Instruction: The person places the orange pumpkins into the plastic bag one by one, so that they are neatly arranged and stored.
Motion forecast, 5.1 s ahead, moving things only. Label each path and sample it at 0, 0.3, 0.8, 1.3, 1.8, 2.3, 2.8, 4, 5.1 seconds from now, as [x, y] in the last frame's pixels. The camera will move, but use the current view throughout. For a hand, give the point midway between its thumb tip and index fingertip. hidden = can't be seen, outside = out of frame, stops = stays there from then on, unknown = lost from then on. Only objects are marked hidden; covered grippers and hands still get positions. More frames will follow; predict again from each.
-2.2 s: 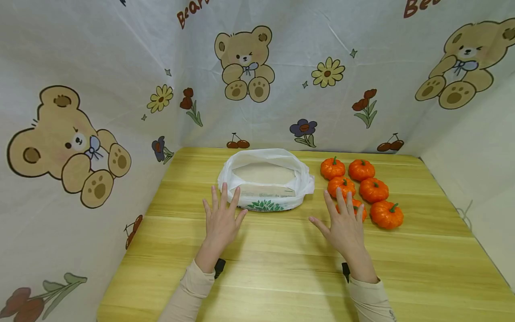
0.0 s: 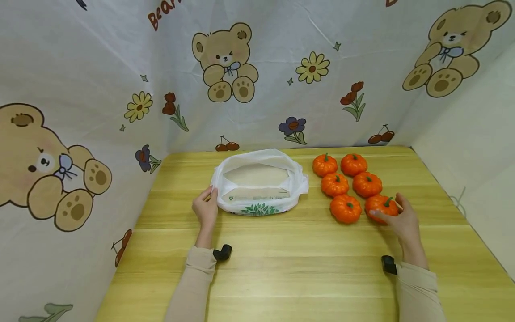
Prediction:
small orange pumpkin: [381, 208] [381, 208] [385, 208] [380, 194] [354, 180] [315, 168] [278, 164] [239, 175] [238, 176]
right hand: [390, 202] [389, 206] [393, 205] [387, 188] [361, 174] [322, 164] [282, 161] [243, 175] [249, 175]

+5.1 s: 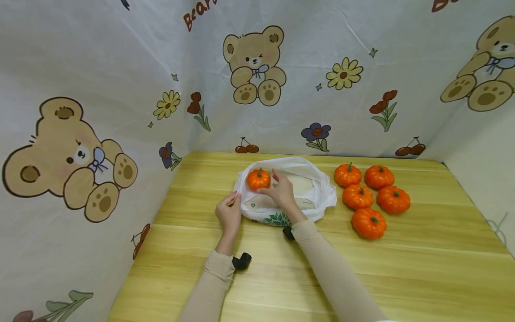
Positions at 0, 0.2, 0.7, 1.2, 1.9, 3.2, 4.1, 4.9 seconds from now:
small orange pumpkin: [369, 224] [369, 224] [369, 224] [369, 224] [369, 224] [370, 223] [373, 210] [353, 187]
right hand: [269, 179] [273, 178] [310, 183] [363, 190] [392, 209] [376, 220] [379, 207] [360, 184]

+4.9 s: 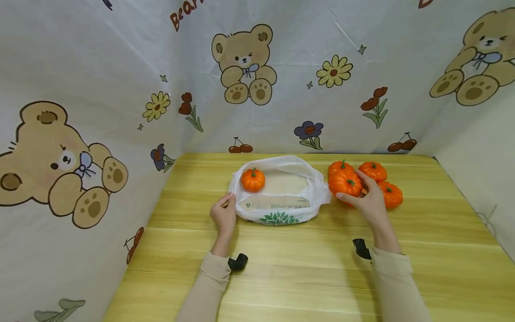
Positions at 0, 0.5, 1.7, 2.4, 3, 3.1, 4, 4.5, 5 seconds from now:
small orange pumpkin: [345, 184] [326, 169] [286, 168] [278, 174] [275, 176] stops
right hand: [352, 181] [332, 165] [291, 164] [282, 170] [280, 174] [279, 174] [280, 175] [284, 174] [309, 172]

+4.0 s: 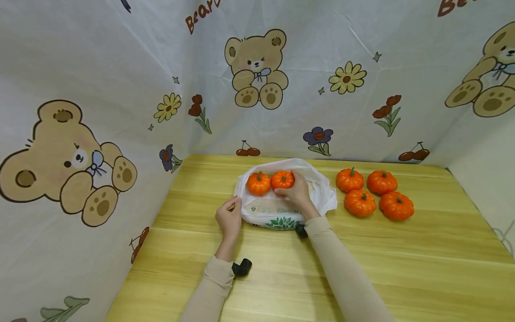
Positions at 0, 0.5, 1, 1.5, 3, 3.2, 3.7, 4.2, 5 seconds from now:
small orange pumpkin: [360, 203] [360, 203] [360, 203] [360, 203] [360, 203] [358, 204] [358, 203] [359, 202] [360, 191]
right hand: [288, 180] [292, 179] [319, 179] [363, 184] unknown

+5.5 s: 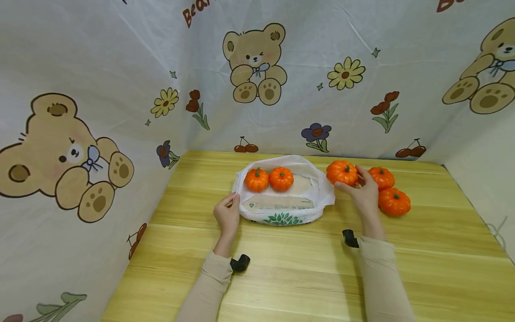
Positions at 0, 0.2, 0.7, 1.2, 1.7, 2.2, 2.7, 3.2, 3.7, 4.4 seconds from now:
small orange pumpkin: [342, 174] [332, 171] [312, 172] [306, 174] [305, 176] stops
right hand: [352, 173] [342, 170] [320, 171] [314, 174] [313, 175] [310, 175] [310, 176] [313, 177] [334, 179] [397, 184]

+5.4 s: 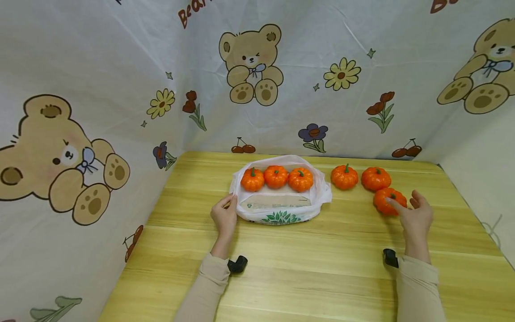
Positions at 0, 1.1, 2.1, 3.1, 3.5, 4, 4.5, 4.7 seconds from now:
small orange pumpkin: [389, 201] [390, 201] [391, 198] [355, 181] [329, 177] [289, 178] [261, 189] [257, 193]
right hand: [407, 194] [401, 199] [402, 196] [365, 178] [339, 176] [295, 177] [267, 188] [263, 193]

